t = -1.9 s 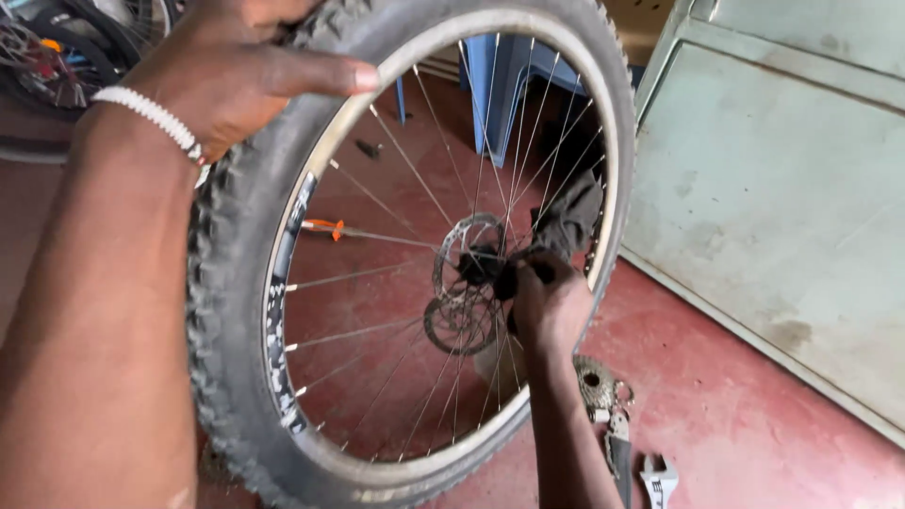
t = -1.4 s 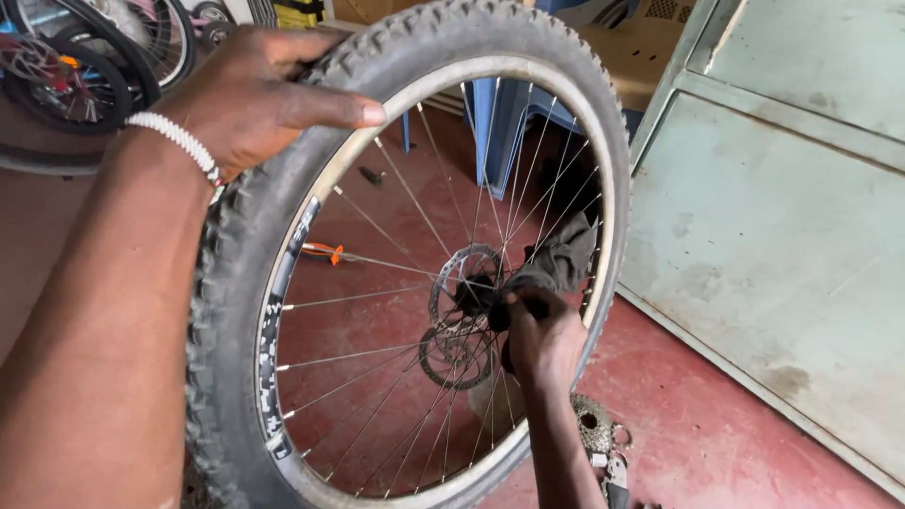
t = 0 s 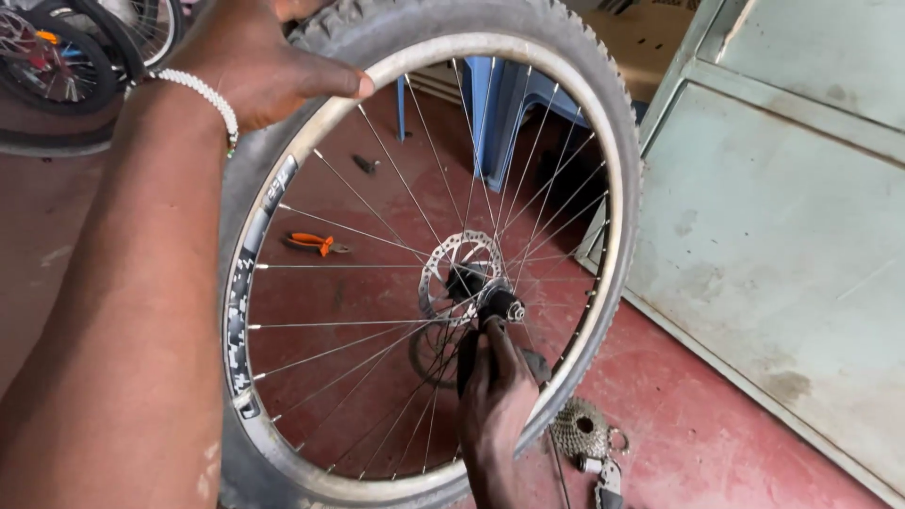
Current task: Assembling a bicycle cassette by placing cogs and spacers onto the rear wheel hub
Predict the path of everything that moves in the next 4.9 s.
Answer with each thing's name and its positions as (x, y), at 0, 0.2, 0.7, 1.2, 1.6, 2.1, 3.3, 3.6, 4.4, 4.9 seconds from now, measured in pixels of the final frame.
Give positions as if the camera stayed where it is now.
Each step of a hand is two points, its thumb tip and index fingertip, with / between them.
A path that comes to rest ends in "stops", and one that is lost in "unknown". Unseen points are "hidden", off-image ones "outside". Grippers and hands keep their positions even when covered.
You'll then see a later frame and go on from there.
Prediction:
bicycle rear wheel with knobby tire: (427, 260) (425, 258) (437, 253) (441, 251) (438, 253) (436, 251) (438, 254) (438, 256) (443, 246) (437, 247)
black cloth rag: (488, 361) (486, 356) (496, 378) (482, 375) (501, 376) (510, 339) (519, 367) (519, 345) (510, 321) (510, 341)
left hand: (363, 91)/(344, 3) (363, 88)/(339, 6) (380, 93)/(369, 35) (379, 84)/outside (381, 91)/(376, 57) (377, 89)/(379, 39) (377, 92)/(369, 45) (380, 91)/(358, 35) (376, 89)/(369, 5) (373, 87)/(358, 27)
right hand: (483, 339)/(493, 319) (483, 329)/(486, 307) (489, 359)/(497, 333) (502, 353)/(516, 324) (539, 332)/(561, 331) (515, 285)/(498, 293) (548, 304)/(535, 335) (589, 289)/(563, 346) (535, 279)/(536, 278) (502, 298)/(512, 282)

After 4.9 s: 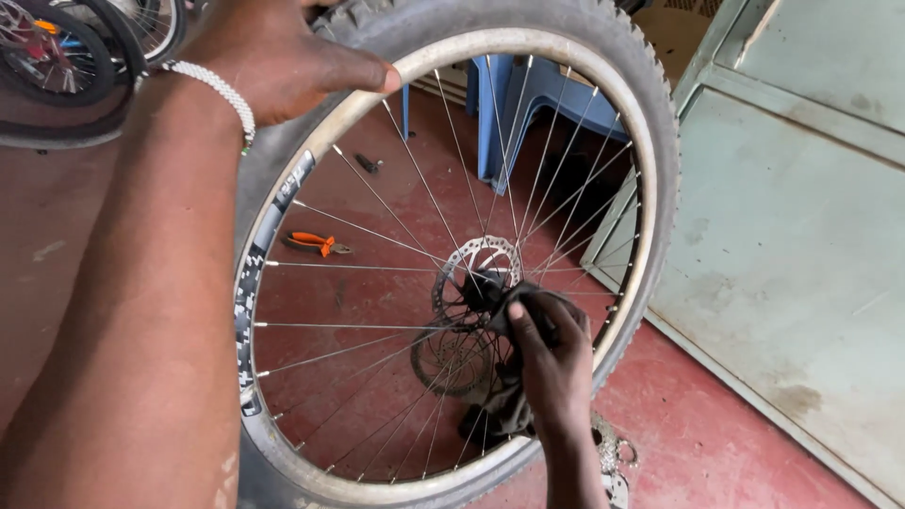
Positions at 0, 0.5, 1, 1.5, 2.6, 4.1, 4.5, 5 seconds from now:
bicycle rear wheel with knobby tire: (450, 254) (453, 255) (454, 256) (454, 251) (424, 259) (423, 254) (430, 256) (430, 256)
black cloth rag: (520, 353) (512, 351) (511, 357) (512, 355) (528, 398) (521, 399) (520, 401) (507, 396)
left hand: (388, 83)/(373, 19) (391, 86)/(374, 1) (400, 85)/(371, 5) (391, 84)/(376, 8) (453, 268)/(470, 241) (455, 242)/(475, 224) (472, 264)/(482, 228) (465, 256)/(484, 227)
right hand: (513, 308)/(523, 292) (513, 309)/(533, 306) (516, 314)/(530, 303) (518, 317)/(530, 295) (467, 315)/(486, 324) (468, 374)/(482, 339) (465, 345)/(475, 306) (494, 374)/(493, 358)

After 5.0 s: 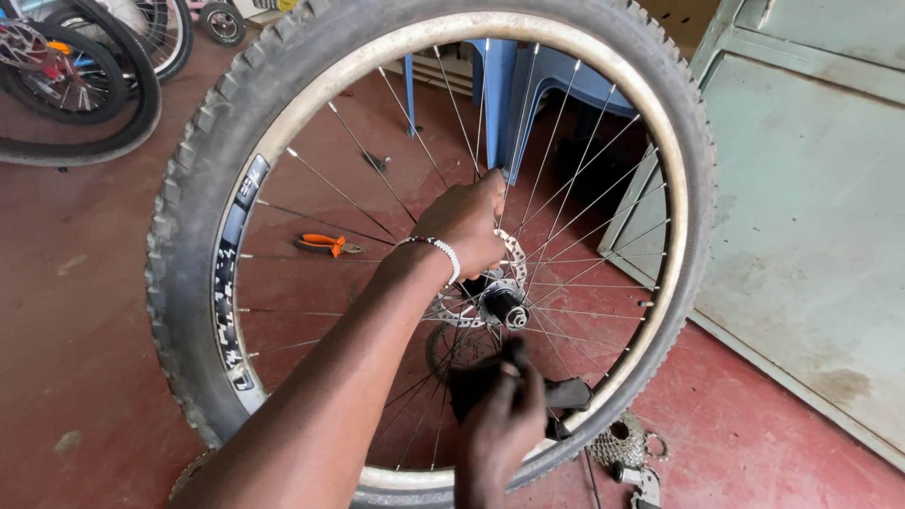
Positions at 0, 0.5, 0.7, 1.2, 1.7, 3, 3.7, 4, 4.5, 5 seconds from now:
bicycle rear wheel with knobby tire: (438, 252) (439, 248) (441, 245) (431, 248) (431, 249) (470, 336) (478, 380) (476, 381) (483, 387) (483, 387)
black cloth rag: (526, 393) (551, 391) (559, 393) (529, 388) (556, 396) (587, 479) (564, 484) (555, 488) (538, 499) (538, 499)
left hand: (475, 249)/(493, 217) (492, 254)/(505, 230) (525, 274)/(518, 217) (505, 248)/(515, 211) (501, 262)/(499, 221) (489, 272)/(475, 254) (486, 307)/(471, 325) (475, 326)/(470, 323) (262, 393)/(256, 394) (206, 472)/(181, 475)
right hand: (511, 371)/(510, 354) (496, 305)/(518, 319) (518, 302)/(534, 300) (595, 358)/(564, 365) (510, 294)/(520, 310) (507, 455)/(495, 507) (497, 451)/(488, 489) (497, 455)/(494, 495) (394, 457)/(399, 463) outside/(254, 445)

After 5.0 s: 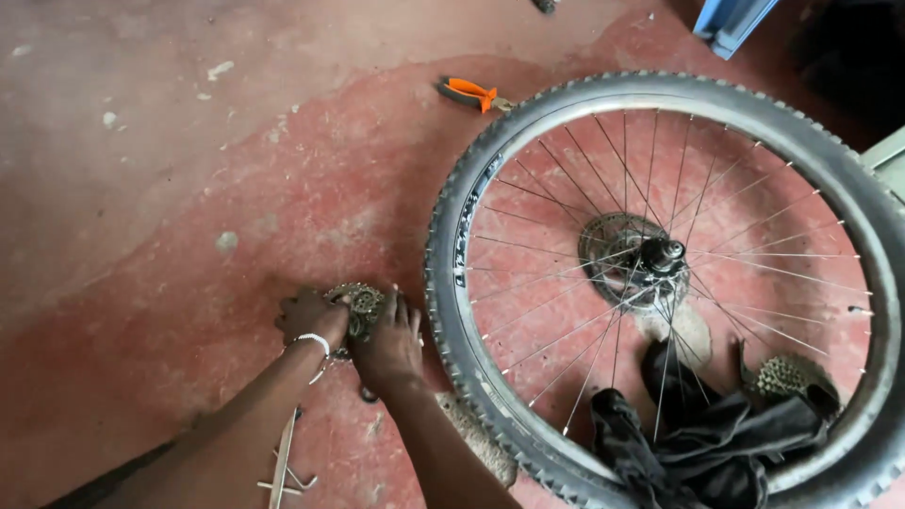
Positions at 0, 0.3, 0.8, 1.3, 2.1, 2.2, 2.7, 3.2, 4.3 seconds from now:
stack of cassette cogs: (355, 314) (357, 321) (352, 341) (382, 371) outside outside outside outside outside
bunch of metal spacer rings: hidden hidden (353, 445) (353, 445) (353, 445) (353, 445) (353, 445) (350, 401) (354, 438)
left hand: (344, 302)/(320, 298) (357, 326)/(344, 314) (362, 331)/(346, 322) (371, 342)/(366, 343) outside outside outside (351, 443)/(374, 388) (351, 440)/(359, 412)
right hand: (347, 341)/(395, 290) (365, 350)/(387, 298) (352, 373)/(377, 308) (391, 352)/(409, 320) outside outside outside outside (398, 440)/(404, 436)

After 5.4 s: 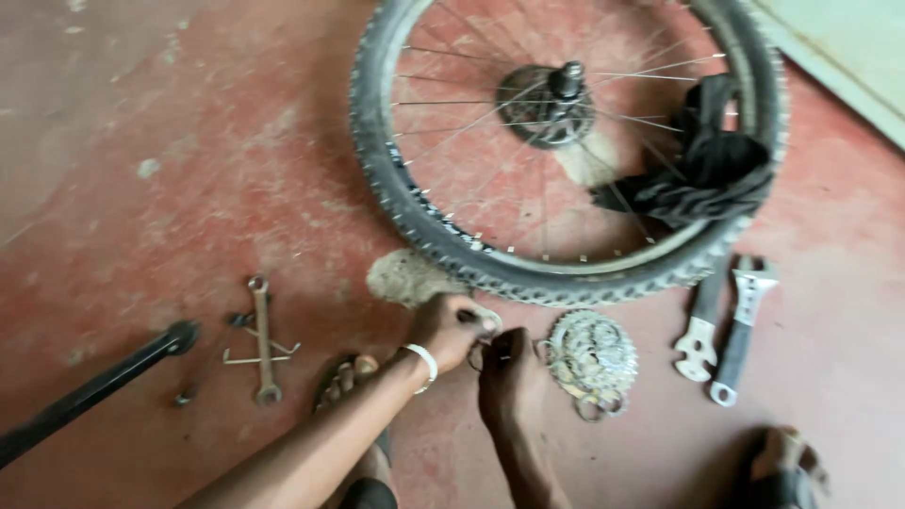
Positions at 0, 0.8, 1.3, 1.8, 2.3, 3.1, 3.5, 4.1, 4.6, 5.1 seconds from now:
stack of cassette cogs: (591, 358) (591, 358) (591, 358) (591, 358) (577, 347) (571, 348) (564, 356) (560, 359) (565, 379) (565, 379)
bunch of metal spacer rings: (485, 334) (520, 348) stops
large silver cog: hidden hidden hidden hidden hidden hidden hidden hidden (583, 339) (588, 311)
right hand: (493, 343)/(501, 352) (572, 442)/(562, 447) (416, 385)/(423, 383) outside (576, 364)/(626, 355) (592, 348)/(625, 342) (598, 347)/(623, 338) (601, 364)/(619, 332) (609, 345)/(612, 328) (638, 305)/(623, 306)

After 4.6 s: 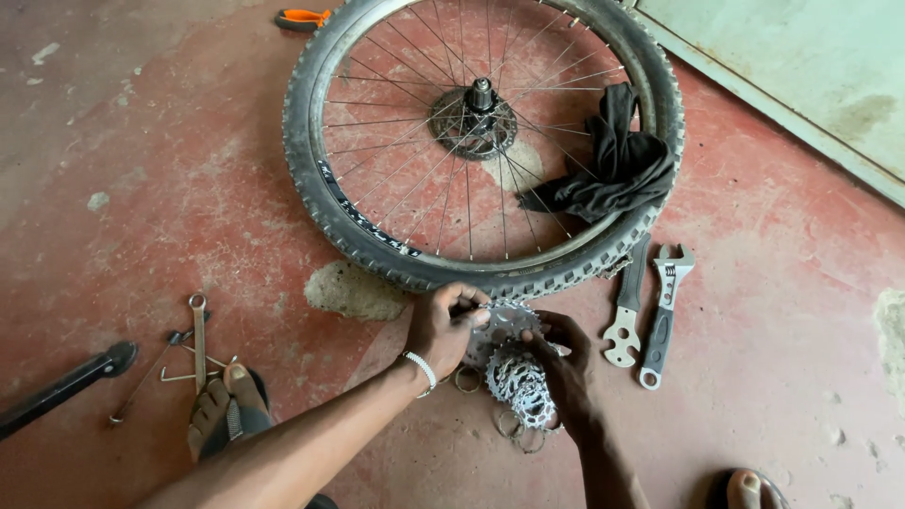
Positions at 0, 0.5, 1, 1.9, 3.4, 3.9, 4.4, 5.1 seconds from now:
bicycle rear wheel with knobby tire: (482, 130) (484, 126) (474, 154) (493, 260) (488, 233) stops
large silver cog: (501, 331) (504, 304) (544, 321) (501, 232) (501, 179) (567, 177) (570, 185) (565, 185)
large silver cog: hidden (517, 309) (558, 324) (531, 244) (547, 265) (574, 276) stops
left hand: (483, 318)/(487, 305) (461, 274)/(452, 252) (465, 337)/(466, 283) (499, 401)/(485, 397) (471, 131)/(487, 147) (480, 213)/(501, 179) (492, 214)/(492, 173) (475, 212)/(496, 179)
right hand: (524, 334)/(530, 319) (549, 294)/(538, 297) (577, 320)/(576, 316) (554, 232)/(555, 227) (529, 198)/(531, 214) (582, 208)/(575, 209) stops

